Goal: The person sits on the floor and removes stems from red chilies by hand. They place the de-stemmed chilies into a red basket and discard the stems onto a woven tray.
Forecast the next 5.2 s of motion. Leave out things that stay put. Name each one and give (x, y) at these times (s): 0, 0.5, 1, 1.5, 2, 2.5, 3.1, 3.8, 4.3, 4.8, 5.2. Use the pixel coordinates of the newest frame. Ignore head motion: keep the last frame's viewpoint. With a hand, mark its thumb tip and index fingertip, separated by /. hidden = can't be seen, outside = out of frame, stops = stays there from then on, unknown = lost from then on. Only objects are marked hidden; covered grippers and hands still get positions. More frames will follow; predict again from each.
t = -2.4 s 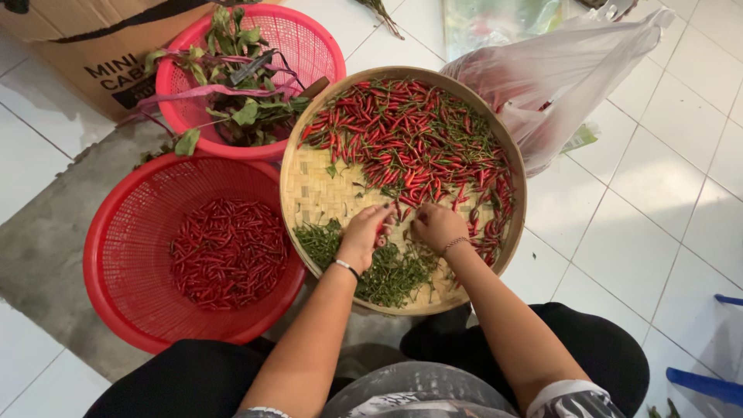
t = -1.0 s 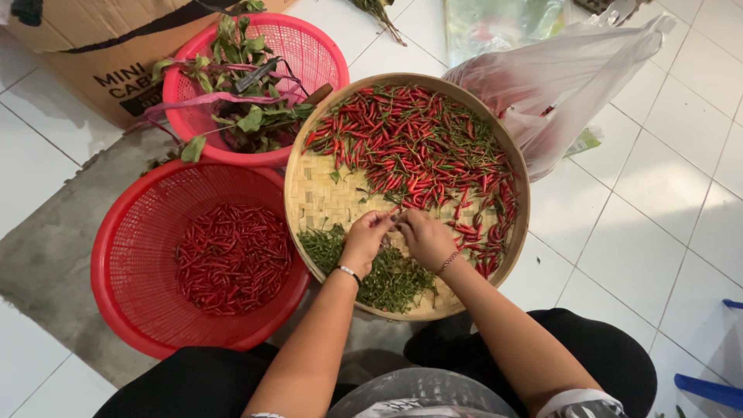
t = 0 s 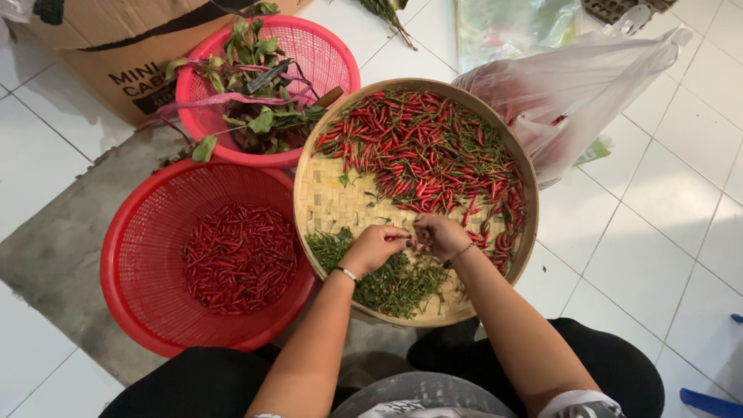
handful of red chilies: (390, 239) (378, 236) (315, 232) (249, 227) hidden hidden hidden hidden hidden hidden hidden
left hand: (407, 242)/(410, 238) (383, 221)/(386, 223) (404, 235)/(399, 235) (259, 217)/(250, 214) (403, 220)/(407, 220) (382, 219)/(388, 220) (394, 223)/(394, 211) (386, 215)/(390, 216) (390, 217)/(393, 214) (381, 214)/(387, 223) (389, 219)/(398, 217)
right hand: (415, 219)/(423, 226) (412, 211)/(413, 205) (411, 221)/(415, 219) (420, 214)/(422, 209) (416, 231)/(416, 227) (435, 204)/(433, 194) (418, 216)/(419, 212) (405, 239)/(402, 239) (435, 210)/(437, 208) (425, 232)/(419, 228) (426, 220)/(429, 216)

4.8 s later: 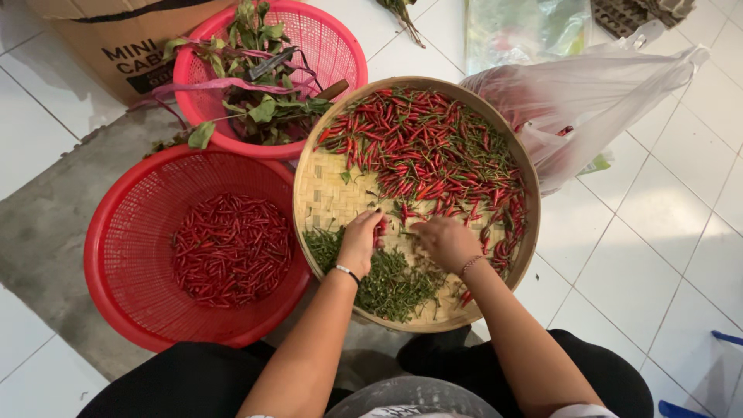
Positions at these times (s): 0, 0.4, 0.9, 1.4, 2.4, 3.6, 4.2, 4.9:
left hand: (378, 212)/(384, 222) (386, 218)/(395, 217) (373, 214)/(386, 213) (385, 216)/(390, 216) (395, 226)/(402, 231) (395, 225)/(397, 219) (378, 211)/(383, 220) (399, 217)/(403, 213)
right hand: (422, 234)/(416, 229) (424, 221)/(427, 218) (395, 234)/(392, 226) (397, 226)/(400, 219) (403, 217)/(405, 221) (404, 216)/(401, 218) (414, 221)/(418, 220) (420, 214)/(426, 213)

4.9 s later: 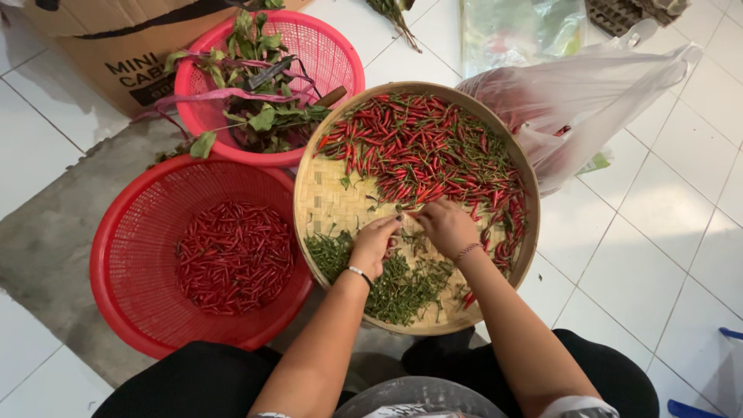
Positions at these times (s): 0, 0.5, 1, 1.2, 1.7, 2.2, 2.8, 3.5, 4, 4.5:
handful of red chilies: (390, 242) (387, 239) (384, 236) (373, 231) hidden hidden (382, 241) (386, 242) (388, 242) hidden
left hand: (397, 220)/(401, 216) (407, 226)/(408, 224) (390, 218)/(388, 230) (374, 210)/(376, 222) (411, 227)/(413, 223) (413, 229)/(413, 229) (389, 225)/(396, 229) (411, 229)/(410, 229) (396, 226)/(396, 235) (411, 232)/(413, 231)
right hand: (418, 217)/(424, 215) (413, 234)/(424, 239) (409, 258)/(399, 260) (432, 223)/(427, 220) (442, 210)/(440, 205) (421, 221)/(419, 220) (417, 224)/(418, 224) (414, 221)/(411, 220) (419, 219)/(425, 212) (422, 225)/(419, 231)

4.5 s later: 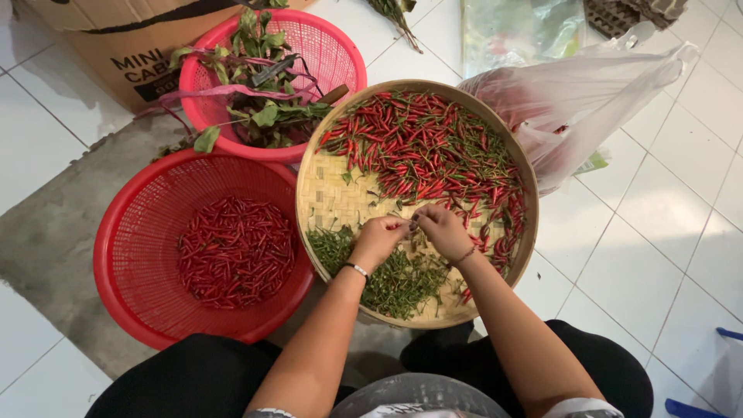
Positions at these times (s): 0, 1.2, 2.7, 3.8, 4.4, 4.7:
handful of red chilies: hidden (396, 239) (271, 215) hidden hidden hidden
left hand: (410, 226)/(411, 226) (404, 223)/(407, 232) (259, 195)/(270, 199) (387, 209)/(394, 218) (384, 214)/(390, 218) (388, 220)/(391, 214)
right hand: (420, 220)/(417, 226) (431, 242)/(429, 236) (426, 188)/(420, 178) (422, 218)/(421, 213) (412, 217)/(417, 213) (404, 221)/(406, 218)

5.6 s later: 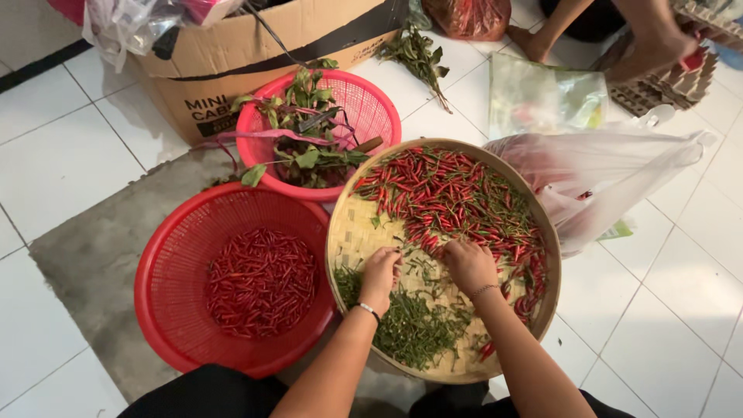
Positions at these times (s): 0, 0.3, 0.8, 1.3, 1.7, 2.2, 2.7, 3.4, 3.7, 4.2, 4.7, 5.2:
handful of red chilies: (395, 269) hidden hidden hidden (398, 275) (392, 267) (392, 267) (399, 268) (407, 271) (401, 271) (417, 285) (402, 272)
left hand: (397, 252)/(401, 256) (418, 258)/(424, 255) (404, 259)/(407, 257) (405, 260)/(412, 255) (398, 254)/(400, 258) (391, 250)/(397, 253) (390, 246)/(396, 250) (399, 250)/(405, 256) (408, 258)/(413, 257) (399, 255)/(406, 253) (425, 270)/(432, 272) (404, 250)/(410, 256)
right hand: (446, 255)/(448, 253) (432, 261)/(431, 257) (429, 282)/(430, 283) (462, 241)/(460, 234) (416, 276)/(415, 272) (444, 255)/(442, 252) (444, 260)/(446, 260) (434, 251)/(438, 247) (427, 260)/(426, 258) (445, 266)/(447, 262) (435, 269)/(435, 268) (458, 270)/(459, 267)

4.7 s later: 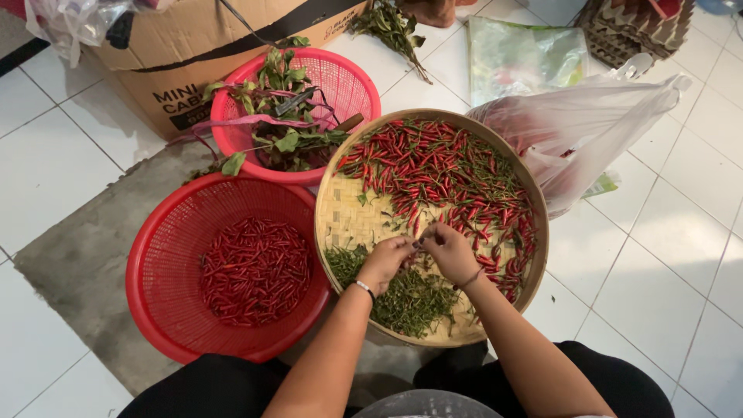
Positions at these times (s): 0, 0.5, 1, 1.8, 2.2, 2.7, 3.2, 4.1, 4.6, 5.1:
handful of red chilies: (407, 259) (391, 247) (404, 259) (390, 252) (389, 252) (381, 245) (373, 238) hidden hidden hidden
red chili: hidden (435, 241) (417, 240) hidden hidden hidden hidden hidden hidden hidden
left hand: (414, 243)/(422, 245) (392, 225)/(398, 231) (415, 241)/(417, 235) (391, 237)/(396, 243) (395, 232)/(396, 240) (408, 231)/(409, 232) (371, 222)/(376, 223) (401, 252)/(397, 254) (305, 218)/(279, 199) (393, 252)/(400, 244)
right hand: (424, 241)/(424, 240) (447, 240)/(447, 237) (422, 240)/(422, 237) (429, 222)/(424, 216) (423, 225)/(422, 217) (414, 245)/(422, 247) (418, 222)/(412, 222) (416, 249)/(420, 245) (426, 214)/(427, 218) (425, 243)/(427, 247)

